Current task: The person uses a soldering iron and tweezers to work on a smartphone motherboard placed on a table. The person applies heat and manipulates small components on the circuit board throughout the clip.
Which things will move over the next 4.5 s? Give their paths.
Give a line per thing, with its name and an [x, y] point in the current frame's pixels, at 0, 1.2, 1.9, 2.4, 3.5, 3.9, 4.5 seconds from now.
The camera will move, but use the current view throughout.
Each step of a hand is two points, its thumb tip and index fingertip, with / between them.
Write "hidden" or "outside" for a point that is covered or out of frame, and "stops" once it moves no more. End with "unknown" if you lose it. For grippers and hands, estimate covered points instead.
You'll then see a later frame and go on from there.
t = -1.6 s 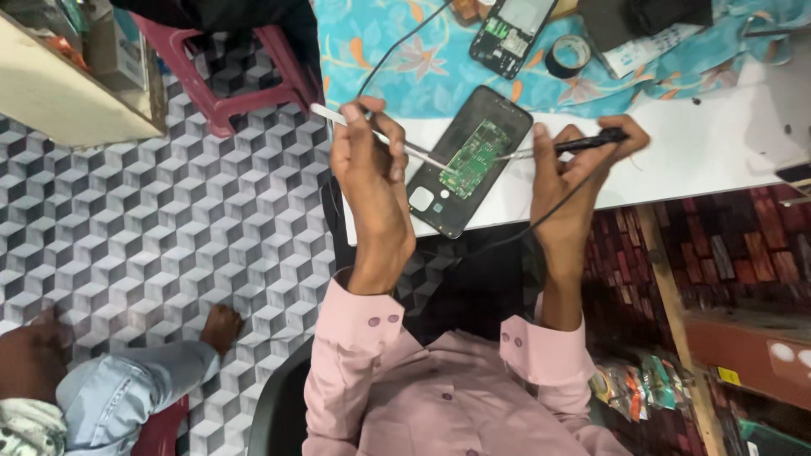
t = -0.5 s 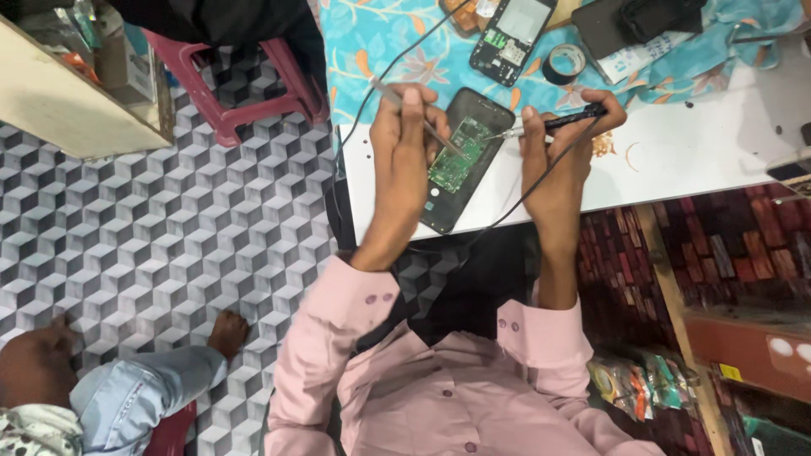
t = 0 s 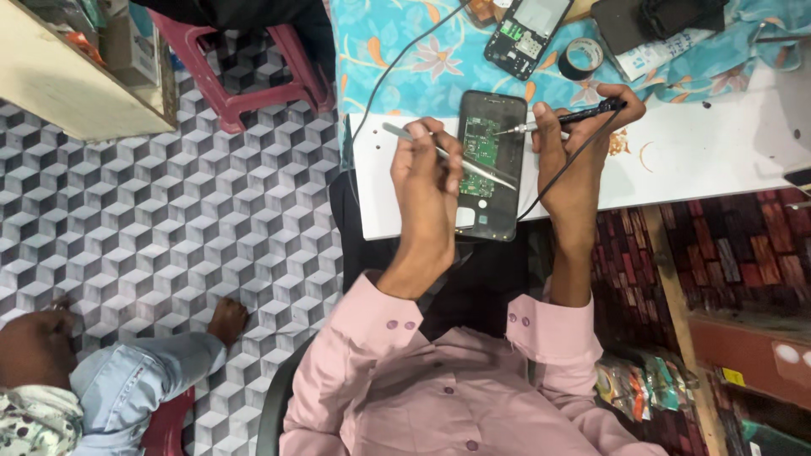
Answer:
black soldering iron: [565, 119] [560, 125] [573, 151] [555, 143] [579, 151] [566, 149] [549, 155]
metal tweezers: [449, 156] [447, 86] [437, 86] [419, 91] [444, 64] [452, 61] [450, 99]
green circuit board: [479, 157] [481, 169] [475, 165] [451, 166] [492, 150] [487, 145] [482, 158]
black phone back cover: [488, 166] [490, 176] [484, 172] [459, 172] [504, 155] [499, 151] [488, 161]
left hand: [417, 124]/[441, 132] [461, 83]/[469, 83] [453, 86]/[462, 85] [428, 89]/[433, 78] [462, 62]/[469, 62] [462, 59]/[473, 59] [467, 99]/[464, 111]
right hand: [538, 104]/[590, 94] [542, 117]/[593, 95] [558, 143]/[584, 141] [540, 130]/[582, 118] [559, 143]/[604, 121] [546, 139]/[588, 123] [532, 144]/[580, 129]

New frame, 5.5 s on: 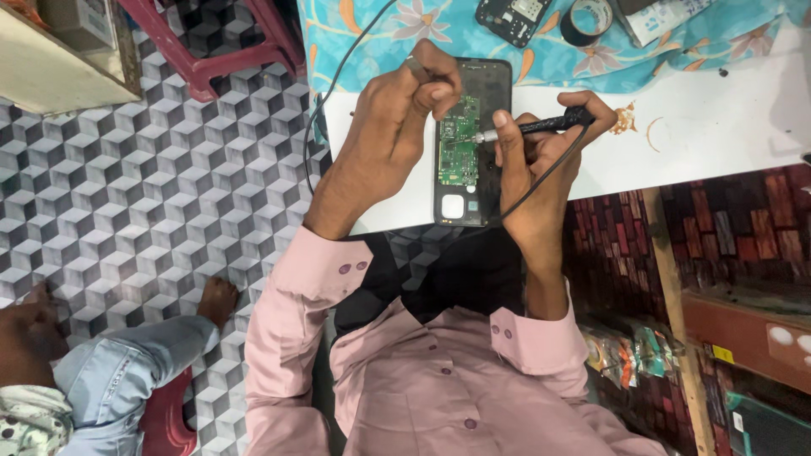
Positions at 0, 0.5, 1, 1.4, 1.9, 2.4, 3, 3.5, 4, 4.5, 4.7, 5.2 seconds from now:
black soldering iron: [526, 128] [531, 129] [535, 132] [527, 132] [528, 133] [524, 136] [524, 140] [530, 142] [533, 134] [547, 137] [535, 127] [540, 125]
metal tweezers: [422, 76] [425, 84] [424, 89] [437, 100] [448, 104] [444, 98] [448, 95] [444, 102] [446, 94] [435, 87] [437, 90] [436, 81]
left hand: [443, 80]/[448, 93] [445, 86]/[452, 93] [445, 88]/[448, 104] [456, 97]/[428, 117] [439, 106]/[442, 121] [454, 100]/[454, 107] [447, 101]/[460, 113] [450, 104]/[448, 116] [457, 96]/[453, 103] [448, 89]/[440, 111] [449, 95]/[434, 112] [456, 82]/[444, 100]
right hand: [502, 111]/[559, 97] [509, 114]/[557, 108] [514, 116]/[561, 110] [498, 114]/[554, 113] [495, 116]/[549, 114] [493, 123]/[544, 127] [502, 125]/[544, 132] [507, 124]/[546, 130] [513, 124]/[550, 135] [517, 127]/[558, 126] [509, 121]/[524, 155] [512, 120]/[521, 145]

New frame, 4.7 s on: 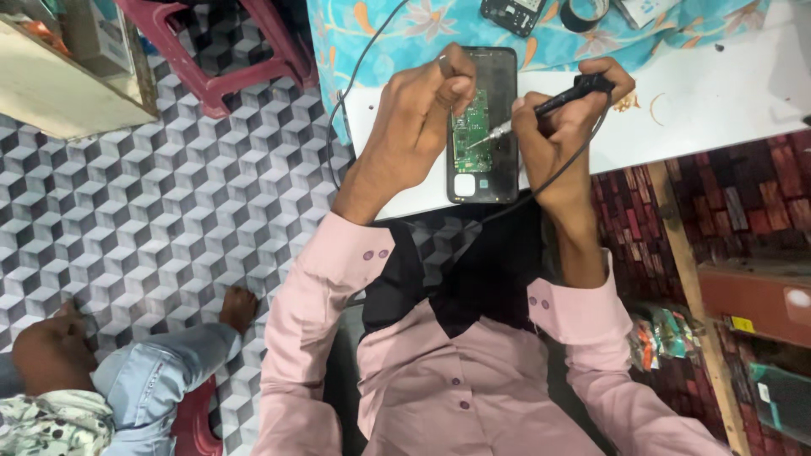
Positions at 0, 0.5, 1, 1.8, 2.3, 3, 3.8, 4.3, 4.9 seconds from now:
metal tweezers: [451, 76] [450, 67] [448, 75] [442, 69] [437, 66] [440, 67] [448, 70] stops
green circuit board: [471, 132] [479, 121] [479, 130] [469, 128] [473, 130] [474, 124] [479, 123] [485, 121] [490, 120]
left hand: [463, 80]/[450, 98] [470, 66]/[459, 86] [465, 65]/[468, 75] [463, 66]/[449, 88] [449, 60]/[462, 44] [458, 70]/[446, 77] [467, 69]/[458, 82] [473, 68]/[455, 86] [468, 63]/[464, 91]
right hand: [519, 104]/[537, 135] [522, 103]/[532, 127] [520, 103]/[531, 134] [513, 116]/[529, 145] [516, 116]/[531, 148] [507, 106]/[551, 88] [515, 105]/[561, 78] [520, 105]/[566, 78] [523, 114]/[545, 108]

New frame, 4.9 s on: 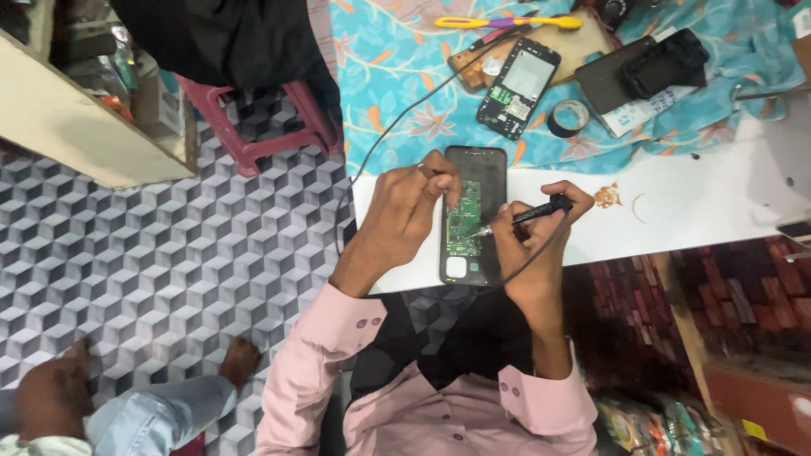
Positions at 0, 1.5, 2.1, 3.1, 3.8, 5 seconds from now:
black soldering iron: [520, 218] [520, 208] [518, 209] [517, 220] [533, 216] [540, 217]
metal tweezers: [432, 177] [436, 173] [435, 172] [428, 172] [425, 189] [419, 190]
left hand: [445, 172]/[444, 191] [451, 166]/[450, 189] [449, 168]/[448, 187] [439, 169]/[437, 187] [431, 183]/[438, 190] [426, 189]/[435, 189]
right hand: [501, 209]/[520, 206] [498, 203]/[517, 220] [496, 205]/[503, 223] [503, 209]/[537, 195] [518, 203]/[550, 193] [525, 208]/[567, 189]

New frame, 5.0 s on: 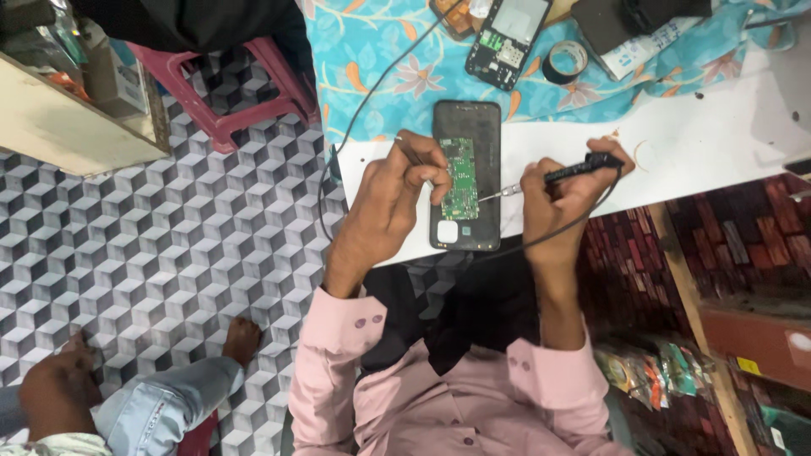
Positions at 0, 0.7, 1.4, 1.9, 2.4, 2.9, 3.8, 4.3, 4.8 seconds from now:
black soldering iron: [553, 176] [545, 187] [532, 192] [533, 189] [533, 189] [543, 188] [535, 191] [538, 189] [537, 185]
metal tweezers: [417, 160] [422, 179] [410, 191] [403, 173] [418, 188] [419, 194] [411, 198] [411, 193] [418, 194]
green circuit board: [459, 179] [456, 185] [451, 189] [451, 184] [453, 184] [449, 185] [445, 189] [447, 186] [449, 183]
left hand: [426, 158]/[435, 157] [431, 176]/[437, 193] [420, 188]/[434, 189] [409, 167]/[427, 174] [428, 184]/[443, 196] [424, 198]/[433, 203] [424, 196]/[427, 207] [425, 195]/[428, 209] [434, 196]/[432, 206]
right hand: [535, 167]/[583, 142] [526, 175]/[541, 198] [521, 178]/[546, 196] [524, 178]/[575, 171] [524, 176]/[563, 175] [527, 177]/[527, 207] [514, 184]/[521, 217] [520, 173]/[520, 214] [521, 167]/[524, 202]

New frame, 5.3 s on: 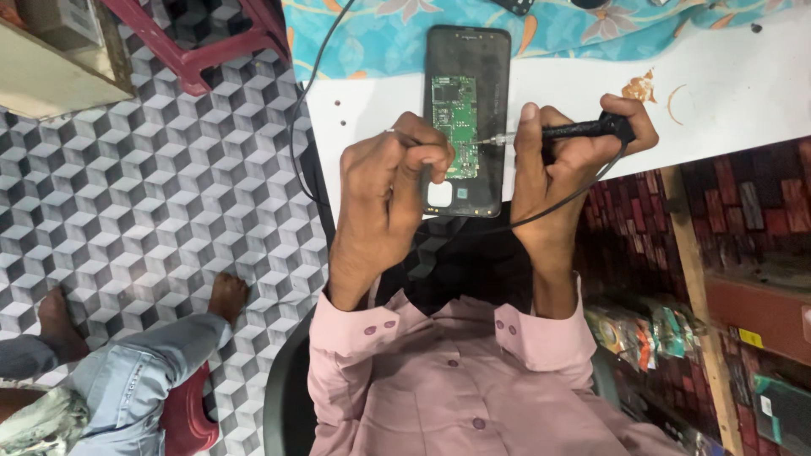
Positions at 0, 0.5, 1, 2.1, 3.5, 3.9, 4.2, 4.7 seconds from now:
metal tweezers: [413, 143] [413, 144] [406, 146] [394, 122] [400, 145] [410, 152] [403, 145] [409, 147]
green circuit board: [455, 127] [458, 130] [464, 129] [466, 139] [455, 139] [448, 143] [451, 141] [460, 136]
left hand: [431, 142]/[435, 155] [433, 147]/[437, 156] [427, 150]/[434, 152] [405, 111]/[421, 130] [417, 146]/[419, 161] [412, 156]/[426, 164] [418, 146]/[416, 170] [423, 148]/[421, 170]
right hand: [525, 112]/[520, 156] [529, 116]/[529, 144] [540, 117]/[550, 140] [536, 129]/[563, 134] [534, 137]/[529, 156] [531, 139]/[543, 145] [530, 131]/[563, 142] [534, 130]/[537, 133]

